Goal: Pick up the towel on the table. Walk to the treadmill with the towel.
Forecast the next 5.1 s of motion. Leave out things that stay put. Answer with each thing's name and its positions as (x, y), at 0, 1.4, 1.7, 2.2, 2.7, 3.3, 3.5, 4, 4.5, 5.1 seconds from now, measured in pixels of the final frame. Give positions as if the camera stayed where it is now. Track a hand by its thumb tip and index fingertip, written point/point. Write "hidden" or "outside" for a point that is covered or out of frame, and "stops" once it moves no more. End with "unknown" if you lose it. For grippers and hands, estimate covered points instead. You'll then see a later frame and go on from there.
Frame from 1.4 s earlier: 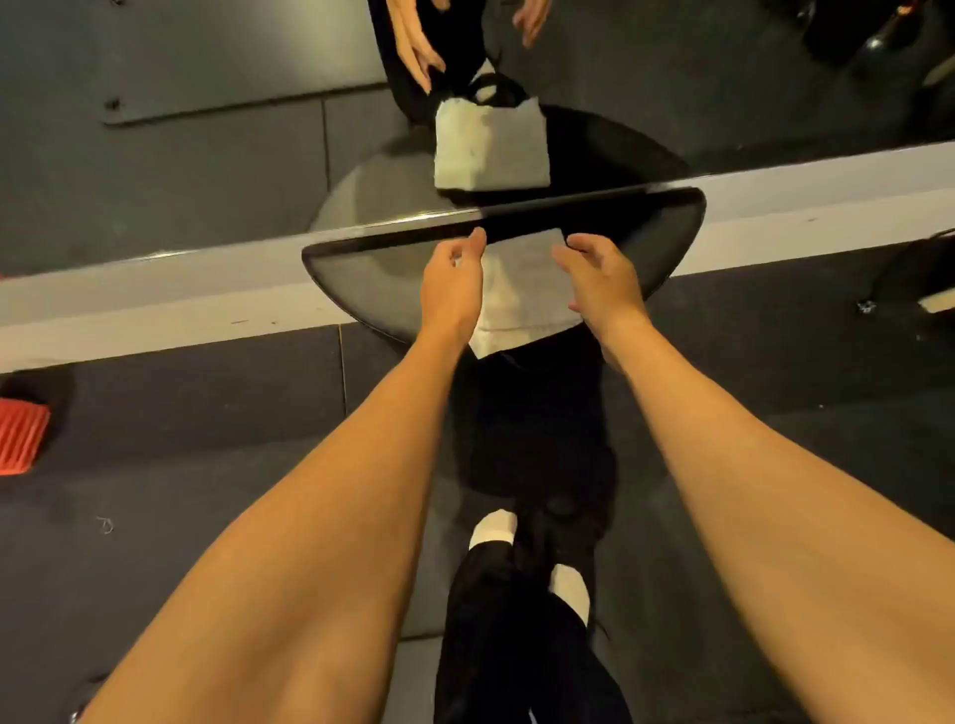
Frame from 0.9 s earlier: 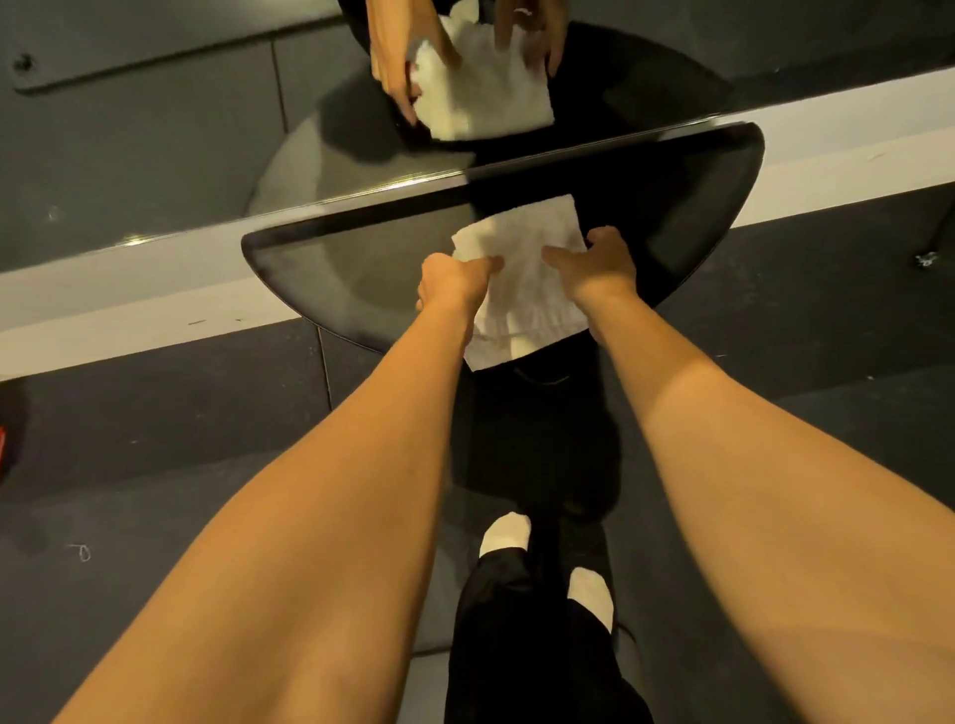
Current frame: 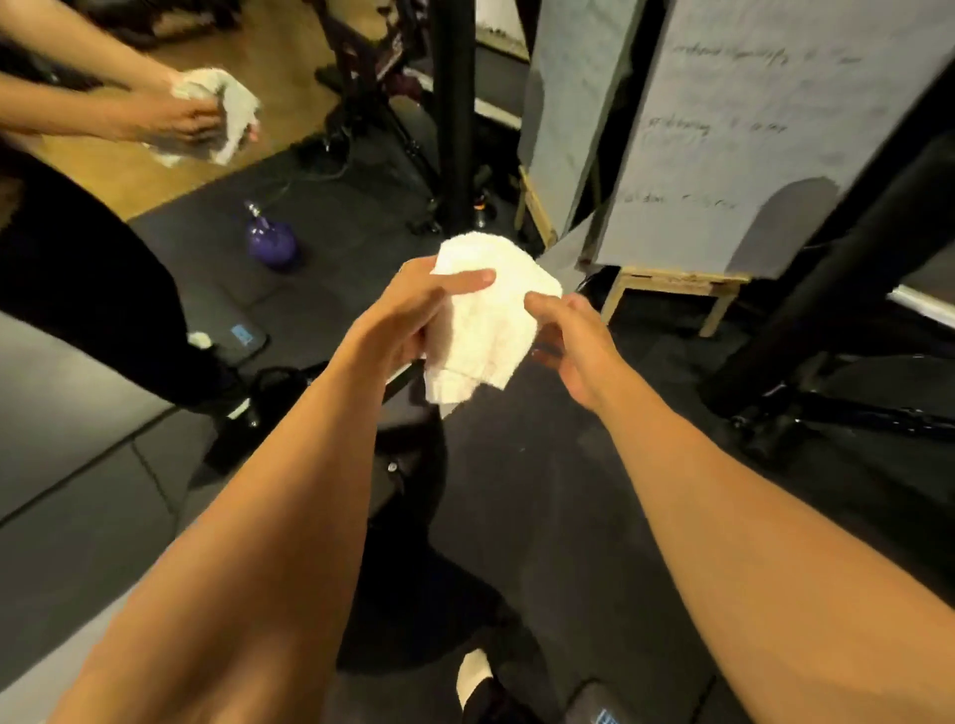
white towel: (486, 316) hidden hidden hidden hidden hidden hidden hidden outside outside

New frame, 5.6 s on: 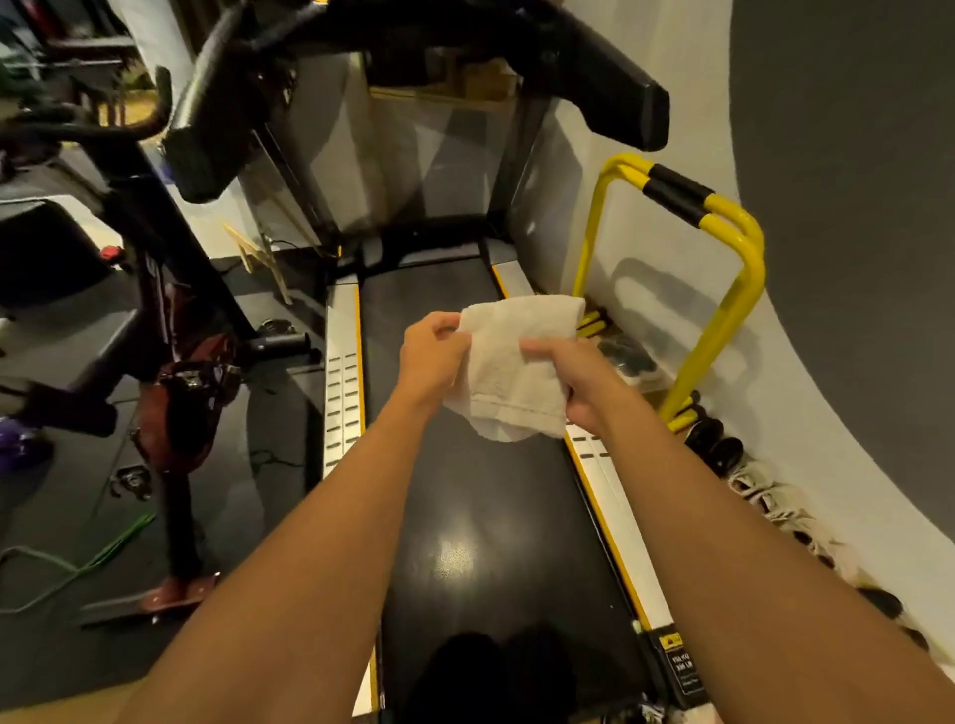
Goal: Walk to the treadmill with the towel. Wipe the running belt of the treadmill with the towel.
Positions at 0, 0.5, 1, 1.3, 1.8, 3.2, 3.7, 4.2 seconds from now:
white towel: (512, 364) (445, 267) (414, 178) (417, 172) (405, 211) (380, 280) (381, 282) (400, 273)
left hand: (461, 342)/(469, 321) (412, 253)/(410, 244) (386, 171)/(387, 174) (402, 165)/(406, 171) (395, 201)/(399, 208) (358, 288)/(360, 291) (364, 287)/(359, 291) (366, 291)/(362, 287)
right hand: (519, 349)/(517, 341) (446, 256)/(445, 255) (409, 166)/(407, 167) (412, 165)/(410, 161) (402, 204)/(401, 207) (378, 287)/(371, 289) (380, 293)/(373, 288) (399, 276)/(392, 274)

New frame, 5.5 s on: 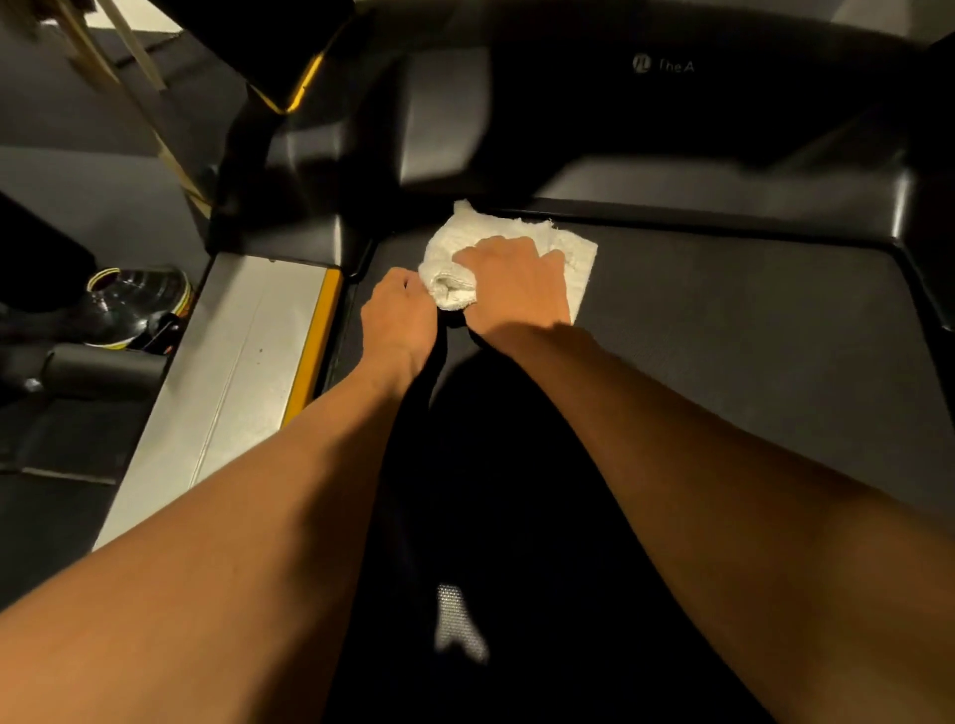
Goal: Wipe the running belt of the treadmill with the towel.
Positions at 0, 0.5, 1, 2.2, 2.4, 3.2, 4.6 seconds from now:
white towel: (507, 261) (498, 253) (618, 257) (719, 289) (785, 284) (857, 298) (508, 337)
left hand: (408, 272)/(423, 284) (395, 290)/(418, 296) (425, 301)/(427, 294) (501, 321)/(488, 277) (502, 323)/(490, 281) (542, 331)/(537, 286) (362, 398)/(377, 336)
right hand: (483, 293)/(462, 245) (481, 265)/(444, 245) (602, 271)/(565, 244) (678, 315)/(654, 299) (745, 315)/(716, 278) (835, 319)/(820, 284) (473, 370)/(454, 315)

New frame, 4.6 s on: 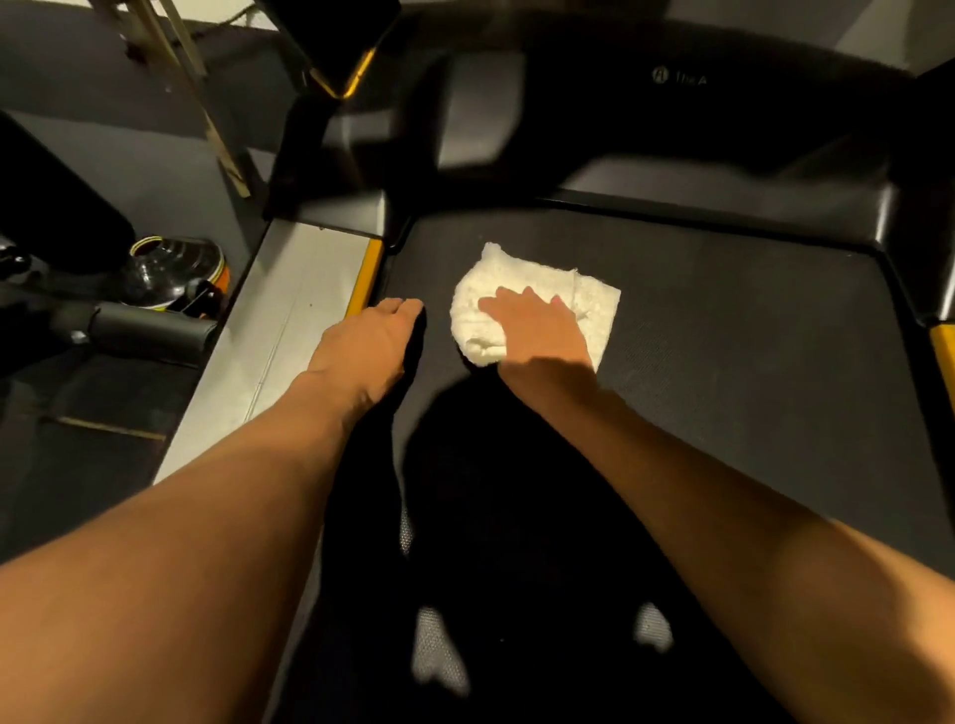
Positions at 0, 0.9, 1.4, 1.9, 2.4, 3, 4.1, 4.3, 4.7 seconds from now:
white towel: (531, 307) (488, 318) (471, 320) (468, 360) (470, 390) (533, 379) (471, 328) (488, 353) (524, 366)
left hand: (399, 354)/(414, 301) (389, 347)/(393, 325) (403, 347)/(398, 341) (409, 346)/(406, 341) (416, 357)/(411, 347) (452, 351)/(443, 339) (387, 298)/(405, 312) (422, 324)/(423, 316) (448, 355)/(447, 349)
right hand: (499, 335)/(483, 286) (476, 347)/(452, 299) (489, 341)/(458, 291) (446, 388)/(435, 350) (446, 405)/(431, 361) (516, 406)/(501, 392) (482, 339)/(459, 313) (456, 380)/(443, 347) (498, 387)/(486, 364)

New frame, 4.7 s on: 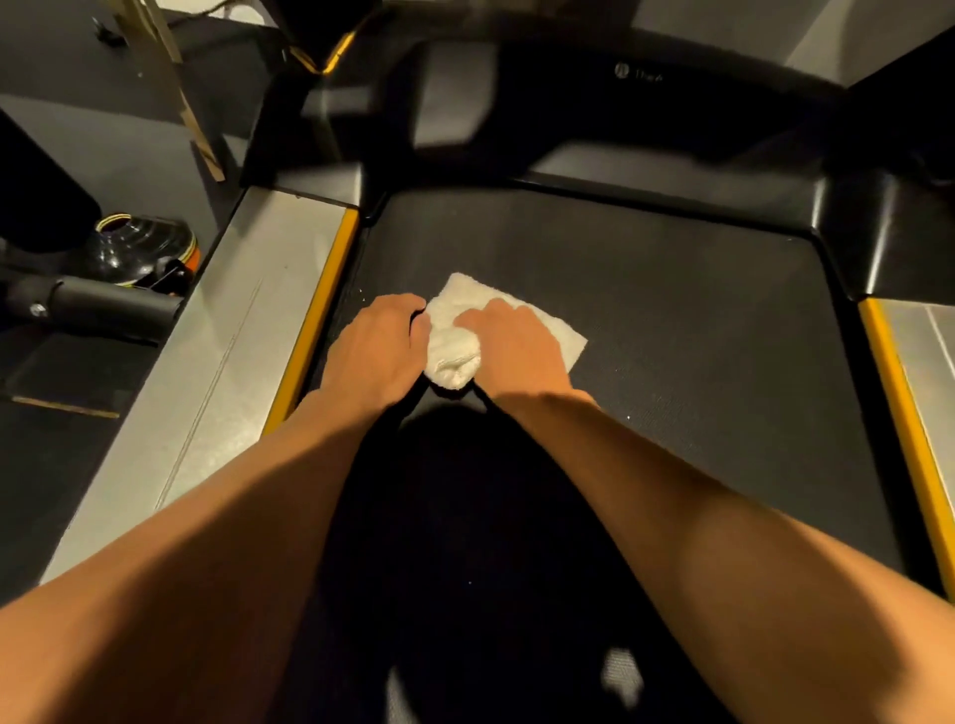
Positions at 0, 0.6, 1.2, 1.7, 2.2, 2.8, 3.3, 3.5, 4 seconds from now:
white towel: (495, 330) (533, 386) (623, 349) (656, 368) (680, 392) (710, 409) (781, 411) (801, 419) (764, 434)
left hand: (422, 311)/(422, 309) (480, 339)/(476, 328) (517, 356)/(506, 333) (555, 370)/(537, 340) (584, 376)/(565, 350) (638, 394)/(621, 368) (658, 402)/(637, 373) (656, 401)/(637, 371) (638, 406)/(622, 377)
right hand: (471, 349)/(459, 329) (504, 401)/(495, 378) (617, 359)/(595, 332) (639, 381)/(621, 360) (663, 402)/(652, 371) (696, 412)/(686, 377) (770, 428)/(760, 391) (780, 435)/(776, 397) (737, 440)/(740, 407)

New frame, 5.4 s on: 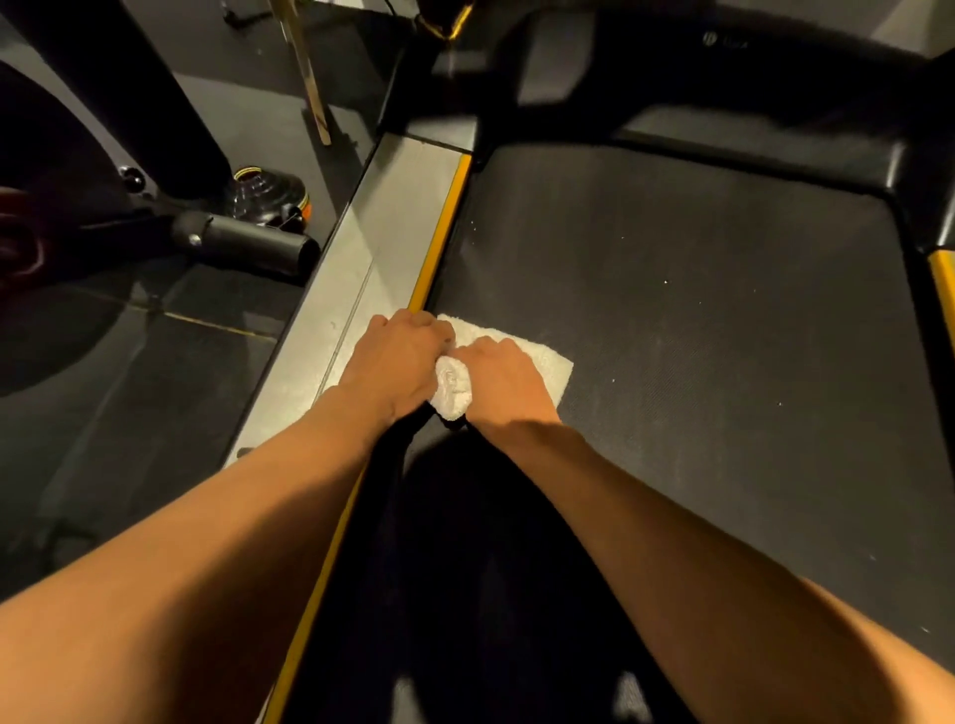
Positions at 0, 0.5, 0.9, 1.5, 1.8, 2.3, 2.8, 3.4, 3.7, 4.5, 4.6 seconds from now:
white towel: (492, 366) (520, 235) (486, 249) (465, 391) (510, 271) (518, 331) (463, 419) (549, 207) (524, 298) (547, 274) (499, 363)
left hand: (441, 358)/(445, 345) (454, 303)/(451, 279) (438, 285)/(445, 263) (418, 268)/(435, 265) (430, 274)/(445, 263) (441, 282)/(447, 263) (431, 278)/(447, 258) (479, 285)/(482, 277) (468, 281)/(469, 278) (455, 269)/(470, 251) (468, 270)/(480, 261)
right hand: (457, 380)/(451, 367) (532, 237)/(523, 242) (510, 244)/(499, 244) (470, 405)/(441, 384) (523, 273)/(501, 266) (518, 328)/(513, 320) (486, 432)/(457, 408) (565, 212)/(561, 213) (543, 303)/(533, 306) (572, 276)/(557, 268) (518, 366)/(502, 356)

